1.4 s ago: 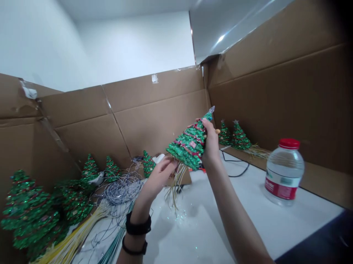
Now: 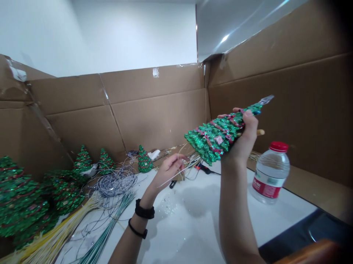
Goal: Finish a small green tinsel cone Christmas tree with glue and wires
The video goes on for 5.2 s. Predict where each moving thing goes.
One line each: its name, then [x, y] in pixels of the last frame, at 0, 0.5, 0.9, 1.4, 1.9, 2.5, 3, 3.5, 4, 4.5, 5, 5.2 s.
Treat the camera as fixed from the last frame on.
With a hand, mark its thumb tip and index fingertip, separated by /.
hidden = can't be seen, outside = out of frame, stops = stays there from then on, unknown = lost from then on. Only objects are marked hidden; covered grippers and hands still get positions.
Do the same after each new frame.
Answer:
green tinsel Christmas tree with star and wires: [220, 135] [234, 134] [241, 134] [237, 133] [252, 133] [259, 133] [246, 133] [252, 134] [255, 133] [221, 135] [219, 133] [228, 133]
wooden-handled awl: [259, 133] [273, 136] [277, 138] [276, 138] [295, 148] [309, 150] [291, 144] [300, 147] [301, 146] [260, 134] [259, 138] [270, 138]
left hand: [182, 159]/[185, 158] [186, 173]/[186, 165] [169, 167]/[175, 169] [190, 170]/[194, 164] [186, 167]/[186, 169] [173, 161]/[177, 169] [177, 161]/[178, 167] [179, 165]/[179, 166] [178, 164]/[182, 171] [156, 161]/[162, 158] [174, 164]/[175, 168] [173, 162]/[175, 169]
right hand: [250, 111]/[236, 111] [268, 115]/[253, 115] [273, 118]/[257, 119] [272, 118]/[256, 119] [300, 124]/[280, 121] [315, 127]/[293, 121] [291, 122]/[272, 119] [303, 124]/[280, 121] [302, 125]/[286, 123] [252, 114]/[235, 114] [257, 115]/[240, 113] [264, 114]/[249, 113]

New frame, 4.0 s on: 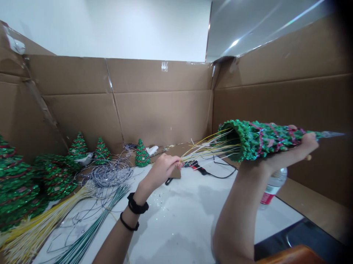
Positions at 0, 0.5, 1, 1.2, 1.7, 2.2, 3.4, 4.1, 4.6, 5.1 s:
green tinsel Christmas tree with star and wires: [262, 139] [229, 137] [228, 134] [236, 136] [194, 144] [211, 140] [214, 137] [201, 139] [199, 139] [189, 139]
wooden-handled awl: [308, 157] [271, 140] [270, 144] [280, 145] [227, 135] [247, 132] [249, 134] [237, 137] [236, 136] [227, 131]
left hand: [180, 161]/[182, 169] [159, 156]/[164, 153] [175, 161]/[175, 165] [174, 159]/[175, 166] [193, 172]/[192, 166] [191, 166]/[191, 173] [185, 170]/[188, 176] [179, 150]/[183, 148] [180, 150]/[182, 148] [171, 147]/[173, 145]
right hand: [312, 136]/[298, 132] [266, 119]/[248, 117] [272, 120]/[253, 117] [279, 120]/[262, 118] [217, 116]/[211, 115] [237, 114]/[232, 117] [244, 115]/[236, 118] [229, 116]/[222, 114] [225, 116]/[220, 114] [218, 114]/[208, 114]

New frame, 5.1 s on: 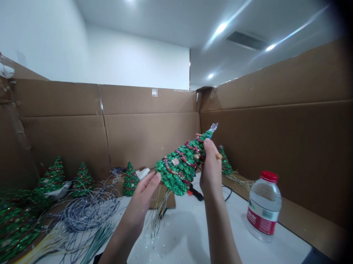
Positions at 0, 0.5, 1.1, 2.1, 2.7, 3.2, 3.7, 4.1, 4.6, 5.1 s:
green tinsel Christmas tree with star and wires: [182, 164] [187, 170] [160, 186] [118, 188] [133, 190] [128, 187] [126, 186] [130, 182] [126, 184] [141, 193]
wooden-handled awl: [218, 155] [222, 159] [178, 163] [180, 200] [171, 184] [200, 171] [223, 161] [208, 170] [180, 188] [200, 195]
right hand: [207, 138]/[198, 138] [207, 139]/[200, 141] [162, 150]/[158, 152] [160, 180]/[147, 176] [150, 171]/[150, 181] unknown

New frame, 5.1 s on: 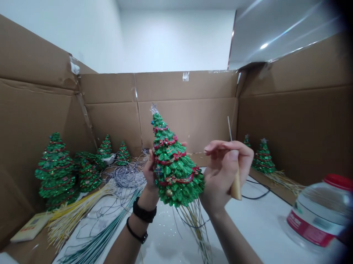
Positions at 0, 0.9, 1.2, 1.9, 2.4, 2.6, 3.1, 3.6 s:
green tinsel Christmas tree with star and wires: [173, 166] [175, 163] [171, 164] [155, 165] [155, 162] [155, 162] [156, 163] [156, 168]
wooden-handled awl: [235, 172] [238, 178] [230, 181] [219, 205] [225, 206] [228, 204] [228, 202] [226, 198]
left hand: [151, 144]/[169, 141] [157, 147]/[163, 146] [157, 147]/[164, 136] [150, 145]/[147, 134] [159, 150]/[149, 136] [161, 152]/[152, 137] [159, 150]/[151, 136] [150, 141]/[152, 136]
right hand: [232, 148]/[226, 148] [232, 156]/[230, 155] [224, 158]/[207, 155] [189, 178]/[175, 191] [195, 178]/[181, 196] [196, 181]/[178, 193] [198, 178]/[178, 192] [192, 166]/[189, 197]

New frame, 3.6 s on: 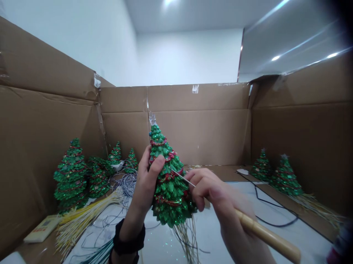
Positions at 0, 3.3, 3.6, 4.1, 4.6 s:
green tinsel Christmas tree with star and wires: [168, 180] hidden [144, 182] [147, 185] [150, 190]
wooden-handled awl: [248, 222] hidden hidden [244, 141] [245, 135]

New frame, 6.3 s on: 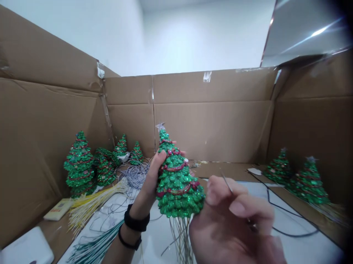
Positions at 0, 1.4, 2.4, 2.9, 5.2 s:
green tinsel Christmas tree with star and wires: [175, 178] [154, 214] [195, 187] hidden outside
wooden-handled awl: [243, 209] [240, 229] [224, 181] hidden outside
left hand: [164, 149]/[175, 142] [128, 194]/[159, 159] [196, 178]/[193, 153] [175, 162]/[177, 147] unknown
right hand: [275, 223]/[232, 219] [225, 197]/[205, 213] [206, 158]/[196, 151] unknown

